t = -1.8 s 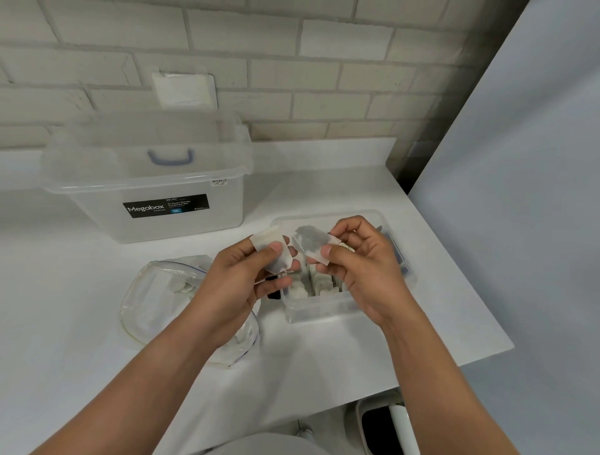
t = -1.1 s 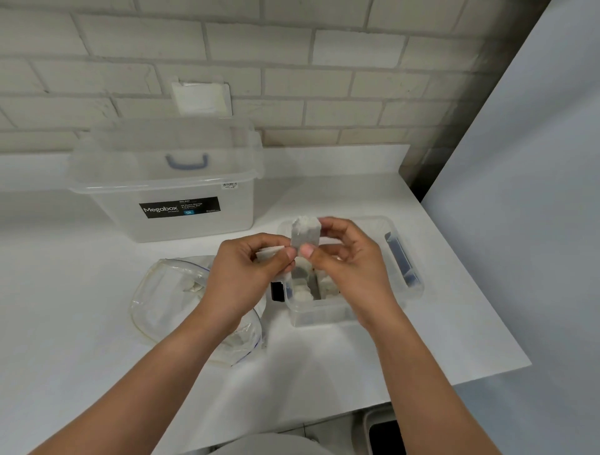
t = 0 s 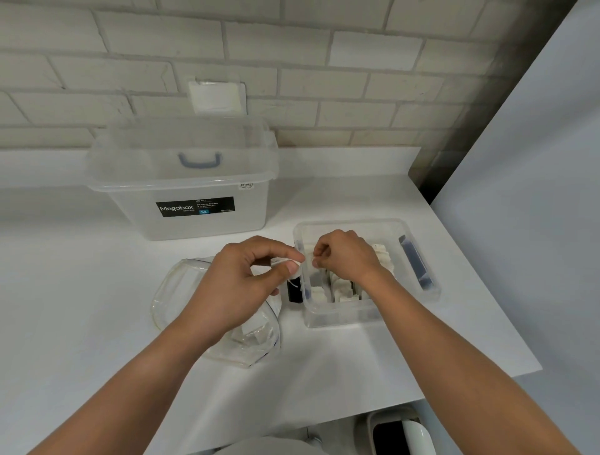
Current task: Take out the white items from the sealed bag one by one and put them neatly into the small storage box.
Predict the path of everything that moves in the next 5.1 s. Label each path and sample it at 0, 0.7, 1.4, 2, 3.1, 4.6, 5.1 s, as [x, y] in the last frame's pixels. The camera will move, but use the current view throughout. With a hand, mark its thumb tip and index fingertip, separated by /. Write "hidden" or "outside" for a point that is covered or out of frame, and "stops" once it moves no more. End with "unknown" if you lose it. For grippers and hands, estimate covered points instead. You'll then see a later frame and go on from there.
clear plastic zip bag: [192, 300] [192, 300] [192, 300] [192, 300] [203, 301] [210, 301] [208, 306]
white tea bag: [279, 264] [337, 251] [322, 274] [314, 273] hidden hidden hidden
left hand: [295, 264]/[304, 258] [324, 258]/[316, 259] [325, 320]/[321, 311] [293, 298]/[292, 285] [169, 311]/[195, 261] [180, 301]/[196, 255] [178, 301]/[197, 254]
right hand: [314, 263]/[315, 256] [353, 243]/[349, 239] [318, 261]/[316, 259] [317, 250]/[322, 248] [244, 299]/[240, 286] [223, 313]/[226, 305] [236, 289]/[222, 277]

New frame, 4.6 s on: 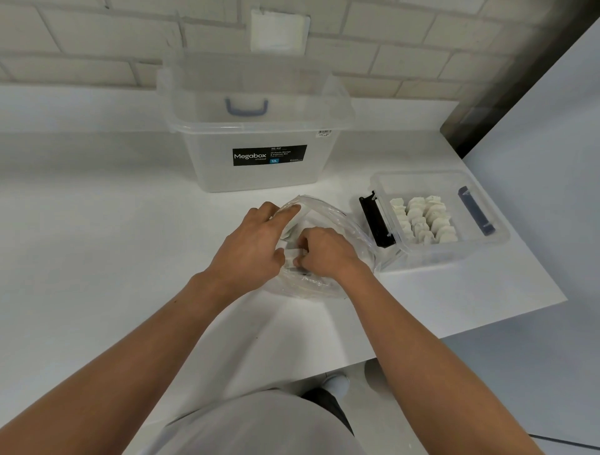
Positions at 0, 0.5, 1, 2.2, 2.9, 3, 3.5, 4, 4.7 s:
clear plastic zip bag: [314, 246] [313, 250] [310, 252] [346, 247] stops
white tea bag: hidden hidden hidden [375, 218] [456, 185] [438, 187] [389, 226] [391, 227] hidden
white tea bag: hidden hidden hidden [376, 218] [442, 198] [442, 197] [439, 187] [446, 191] [454, 195]
left hand: [279, 247]/[292, 202] [278, 247]/[294, 201] [280, 247]/[295, 202] [360, 216]/[361, 214] [408, 215]/[409, 210] [405, 212]/[406, 212] [408, 208]/[389, 203] [405, 215]/[408, 205] [416, 225]/[407, 198]
right hand: [302, 261]/[302, 253] [314, 237]/[296, 227] [307, 241]/[300, 237] [396, 209]/[393, 203] [475, 173]/[471, 171] [456, 176]/[452, 173] [395, 220]/[391, 217] [392, 210]/[394, 206] [433, 187]/[429, 184]

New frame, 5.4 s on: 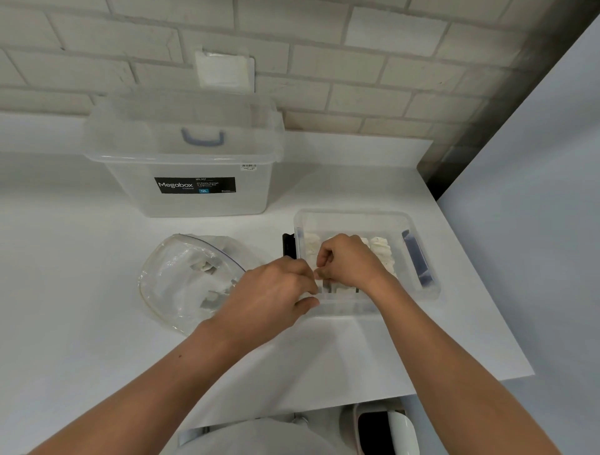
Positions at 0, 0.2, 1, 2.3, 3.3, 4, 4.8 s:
clear plastic zip bag: [192, 281] [192, 281] [209, 290] [217, 281] [185, 273] stops
white tea bag: hidden hidden hidden hidden [200, 233] [207, 236] [227, 252]
white tea bag: hidden hidden hidden hidden [164, 239] [178, 249] [186, 267]
left hand: [319, 298]/[317, 290] [294, 295]/[299, 281] [166, 307]/[182, 260] [175, 292]/[189, 240] [139, 246]/[163, 212] [169, 250]/[189, 240] [187, 263]/[203, 237]
right hand: [315, 277]/[321, 269] [317, 263]/[324, 258] [236, 302]/[232, 287] [193, 260]/[203, 247] [168, 243]/[195, 208] [194, 248]/[206, 229] [236, 265]/[233, 234]

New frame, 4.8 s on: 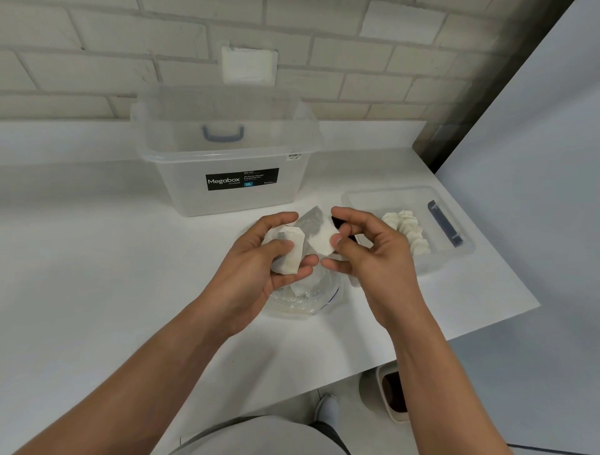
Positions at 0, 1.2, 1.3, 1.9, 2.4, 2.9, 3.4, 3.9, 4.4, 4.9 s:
white tea bag: [320, 232] [377, 226] [375, 226] hidden hidden [403, 217] hidden hidden hidden hidden
white tea bag: [289, 250] [355, 234] [357, 236] [372, 234] [384, 235] [423, 191] [376, 227] hidden hidden hidden
white tea bag: hidden hidden hidden [387, 227] [385, 231] [384, 234] [375, 228] [383, 225] [402, 221] [398, 224]
white tea bag: hidden hidden hidden hidden hidden hidden hidden hidden [352, 235] [364, 237]
left hand: [289, 245]/[301, 220] [357, 233]/[362, 218] [360, 234]/[364, 220] [372, 232]/[374, 218] [394, 241]/[382, 221] [375, 241]/[381, 225] [369, 234]/[370, 219] [380, 232]/[374, 221] [370, 231]/[373, 225] [394, 240]/[389, 230]
right hand: [336, 241]/[332, 213] [387, 214]/[380, 209] [384, 214]/[379, 211] [401, 202]/[394, 205] [391, 233]/[384, 219] [442, 183]/[442, 176] [381, 228]/[381, 222] [399, 220]/[392, 214] [412, 226]/[408, 211] [402, 233]/[405, 219]

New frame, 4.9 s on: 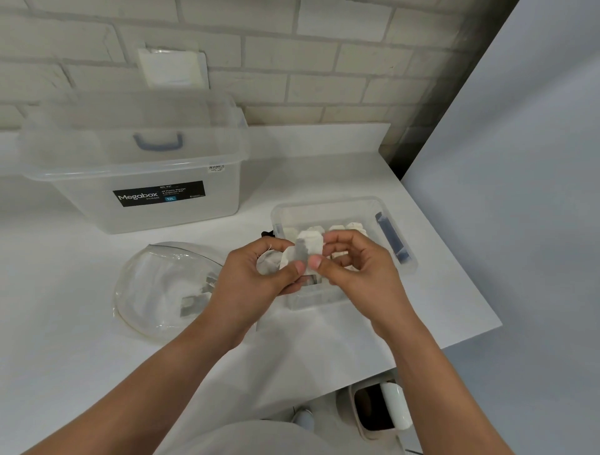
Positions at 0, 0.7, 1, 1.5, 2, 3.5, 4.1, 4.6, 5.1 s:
clear plastic zip bag: [169, 291] [169, 291] [169, 291] [169, 291] [169, 291] [169, 291] [169, 291] [169, 291] [199, 293]
white tea bag: [309, 247] [340, 228] [321, 251] hidden hidden hidden hidden hidden hidden
white tea bag: [288, 259] [289, 255] [288, 258] [297, 261] [314, 261] hidden hidden hidden hidden
white tea bag: [269, 263] [255, 262] [254, 266] [268, 262] [285, 273] [320, 247] [325, 264] [321, 260] [321, 260]
left hand: [302, 265]/[300, 253] [282, 257]/[282, 249] [283, 260]/[283, 258] [298, 266]/[293, 257] [312, 274]/[313, 272] [309, 272]/[303, 249] [303, 301]/[307, 296] [234, 274]/[234, 264] [150, 315]/[165, 269]
right hand: [314, 257]/[321, 240] [342, 223]/[341, 215] [327, 248]/[325, 239] [312, 247]/[306, 238] [320, 264]/[316, 247] [329, 231]/[323, 230] [328, 253]/[322, 251] [316, 231]/[314, 225] [220, 310]/[204, 296]

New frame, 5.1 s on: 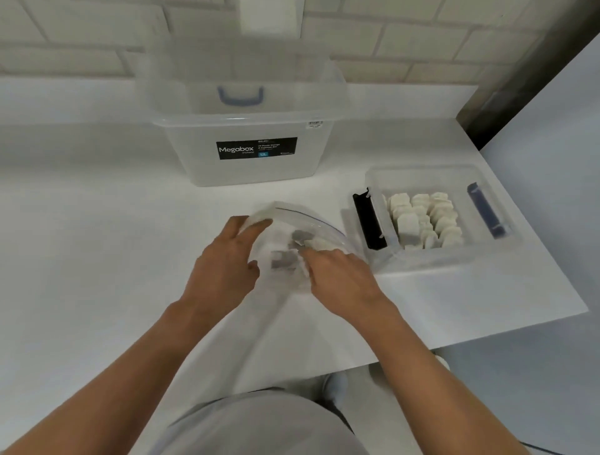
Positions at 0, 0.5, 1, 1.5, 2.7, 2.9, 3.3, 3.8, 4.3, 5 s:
clear plastic zip bag: [295, 249] [296, 273] [294, 266] [332, 267] [342, 266] [326, 260] [326, 269] [322, 266] [321, 266] [329, 290]
white tea bag: hidden hidden [285, 277] [462, 171] [422, 230] [418, 237] stops
left hand: [253, 264]/[268, 222] [266, 295]/[281, 248] [276, 306]/[280, 237] [304, 290]/[299, 228] [319, 288]/[317, 230] [313, 290]/[312, 230] [304, 291]/[308, 229] [300, 294]/[300, 228] [301, 289]/[308, 243] [314, 278]/[312, 266]
right hand: [318, 265]/[298, 252] [306, 277]/[309, 283] [300, 275]/[300, 275] [483, 180]/[483, 172] [418, 210]/[416, 202] [336, 269]/[329, 275] [338, 258]/[333, 259] [314, 285]/[315, 283] [322, 276]/[319, 275] [324, 258]/[320, 260]

